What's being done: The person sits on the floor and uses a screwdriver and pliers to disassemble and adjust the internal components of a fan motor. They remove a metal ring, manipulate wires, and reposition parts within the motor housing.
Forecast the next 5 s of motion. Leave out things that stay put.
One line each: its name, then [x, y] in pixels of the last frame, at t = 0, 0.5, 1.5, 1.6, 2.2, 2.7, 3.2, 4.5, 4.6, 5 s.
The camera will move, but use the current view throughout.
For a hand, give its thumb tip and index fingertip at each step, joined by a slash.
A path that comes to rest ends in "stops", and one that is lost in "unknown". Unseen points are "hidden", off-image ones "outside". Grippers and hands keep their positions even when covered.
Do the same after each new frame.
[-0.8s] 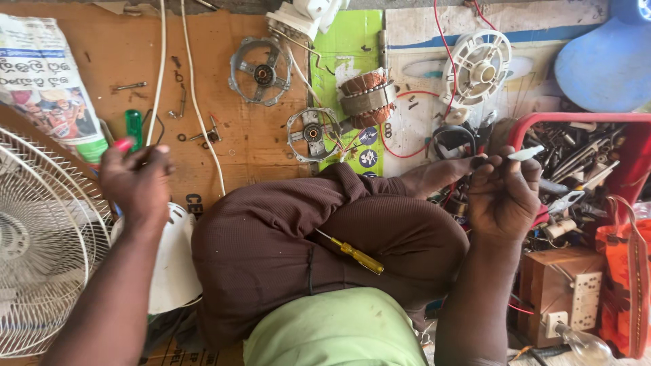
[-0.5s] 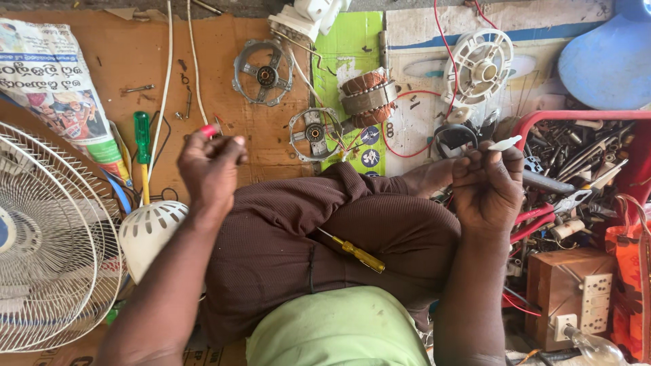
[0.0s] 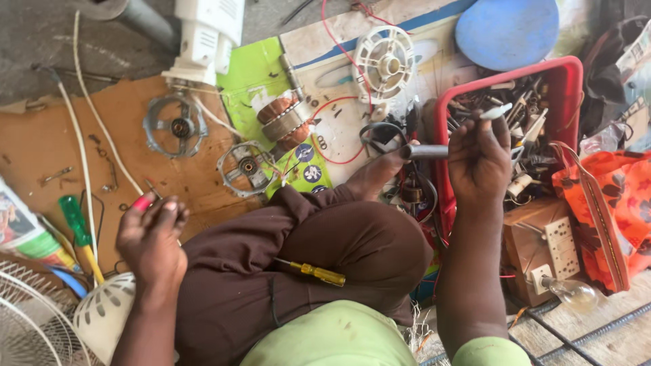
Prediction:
small pale plastic tube: [495, 112] [456, 29] hidden hidden hidden hidden hidden hidden hidden hidden
metal motor end cover with dark hub: [247, 168] [247, 168] [247, 168] [247, 168] [238, 171] [238, 167] [238, 167] [234, 174] stops
left hand: [171, 206]/[152, 194] [157, 237]/[131, 227] [179, 231]/[155, 220] [195, 221]/[171, 211] [246, 178]/[220, 172] [246, 167]/[226, 162] [240, 163]/[228, 162] [203, 162]/[215, 160] stops
right hand: [488, 123]/[493, 113] [450, 34]/[453, 28] [436, 38]/[429, 41] [435, 37]/[431, 39] [349, 151]/[354, 152] [340, 142]/[344, 142] [339, 142]/[339, 140] [336, 144]/[341, 143] [337, 145]/[345, 142] [344, 143]/[348, 131]

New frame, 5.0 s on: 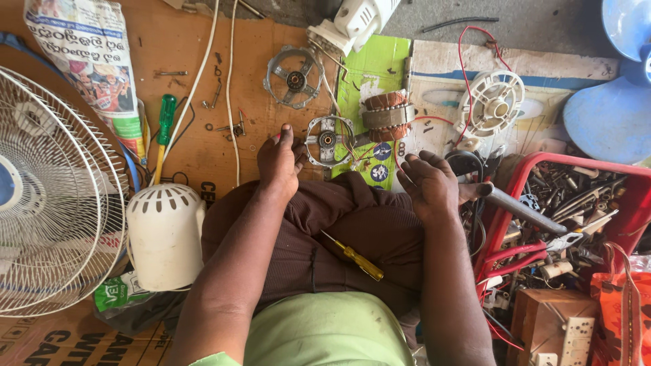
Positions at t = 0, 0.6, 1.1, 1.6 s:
left hand: [288, 122]/[294, 127] [271, 115]/[259, 113] [257, 127]/[252, 126] [261, 110]/[257, 108]
right hand: [416, 161]/[421, 152] [406, 158]/[412, 148] [365, 137]/[413, 123] [344, 151]/[401, 126]

